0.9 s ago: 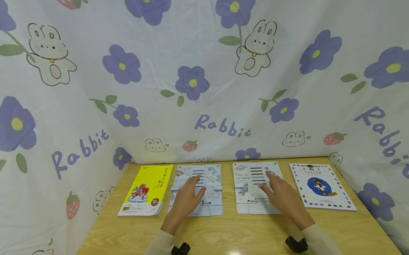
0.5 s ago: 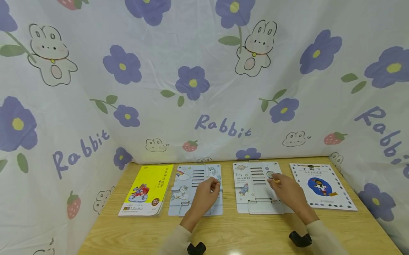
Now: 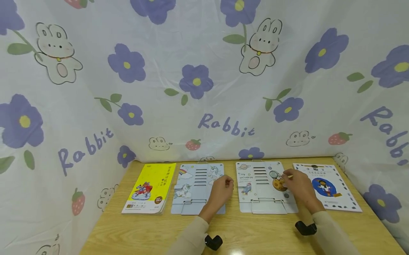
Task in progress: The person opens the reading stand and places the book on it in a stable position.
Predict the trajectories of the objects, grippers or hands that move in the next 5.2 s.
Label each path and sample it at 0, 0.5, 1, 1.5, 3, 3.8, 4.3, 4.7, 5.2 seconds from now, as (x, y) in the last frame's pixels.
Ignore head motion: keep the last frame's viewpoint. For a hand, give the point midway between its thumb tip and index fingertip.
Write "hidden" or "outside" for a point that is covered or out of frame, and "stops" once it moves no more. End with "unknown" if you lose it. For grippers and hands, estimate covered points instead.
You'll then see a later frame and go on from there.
left hand: (227, 180) (231, 179) (232, 176) (232, 176) (238, 193) (245, 201) stops

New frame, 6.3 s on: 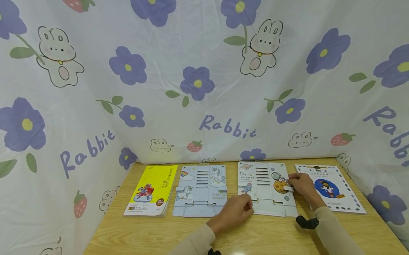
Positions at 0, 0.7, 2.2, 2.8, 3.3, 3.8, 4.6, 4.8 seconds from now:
white astronaut-print reading stand: (265, 187) (265, 187) (266, 184) (267, 181) (266, 179) (261, 178) (255, 178) (254, 177)
left hand: (246, 206) (242, 200) (233, 174) (234, 169) (233, 165) (231, 161) (236, 156) (237, 158)
right hand: (281, 177) (281, 177) (285, 173) (286, 176) (285, 180) (280, 186) (265, 191) (260, 191)

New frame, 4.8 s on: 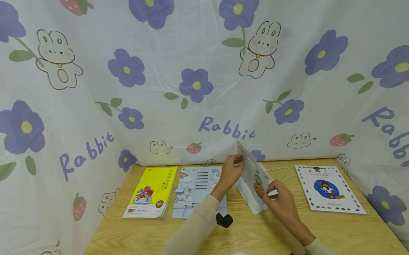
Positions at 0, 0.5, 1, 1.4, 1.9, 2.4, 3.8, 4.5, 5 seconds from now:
white astronaut-print reading stand: (253, 178) (248, 177) (242, 177) (241, 176) (239, 176) (237, 176) stops
left hand: (236, 159) (238, 165) (236, 164) (234, 167) (231, 173) (233, 178) (224, 176) stops
right hand: (259, 192) (253, 192) (242, 192) (238, 191) (235, 191) (235, 192) (286, 186) (285, 189) (284, 184)

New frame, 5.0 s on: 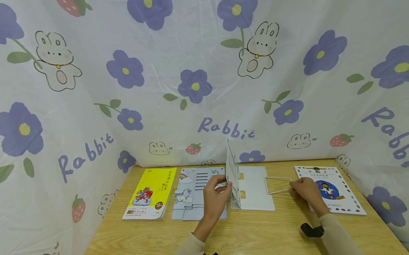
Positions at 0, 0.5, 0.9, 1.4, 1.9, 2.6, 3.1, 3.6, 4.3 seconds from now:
white astronaut-print reading stand: (235, 178) (234, 178) (234, 178) (235, 177) (236, 177) (241, 178) (246, 177) (250, 177) (252, 177)
left hand: (225, 179) (224, 179) (224, 179) (225, 179) (227, 179) (237, 180) (246, 181) (253, 183) (257, 185)
right hand: (284, 184) (276, 175) (267, 179) (261, 185) (257, 187) stops

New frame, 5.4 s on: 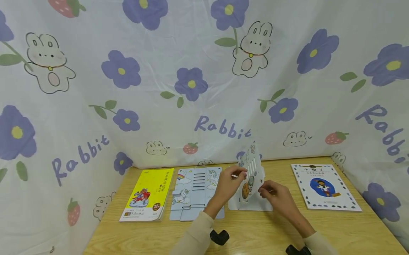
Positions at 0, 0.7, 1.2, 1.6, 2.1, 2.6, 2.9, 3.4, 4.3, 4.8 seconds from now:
left hand: (240, 170) (238, 158) (241, 153) (241, 149) (240, 150) (236, 149) (233, 150) (231, 154) (225, 159) (222, 160)
right hand: (253, 188) (246, 189) (246, 190) (245, 191) (248, 190) (256, 187) (264, 185) (275, 177) (275, 162) (271, 158)

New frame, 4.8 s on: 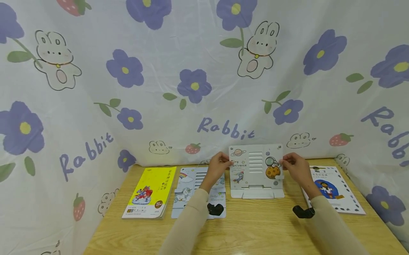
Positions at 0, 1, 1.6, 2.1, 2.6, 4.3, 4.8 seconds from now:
right hand: (274, 159) (277, 158) (295, 164) (325, 173) (336, 183) (334, 190) unknown

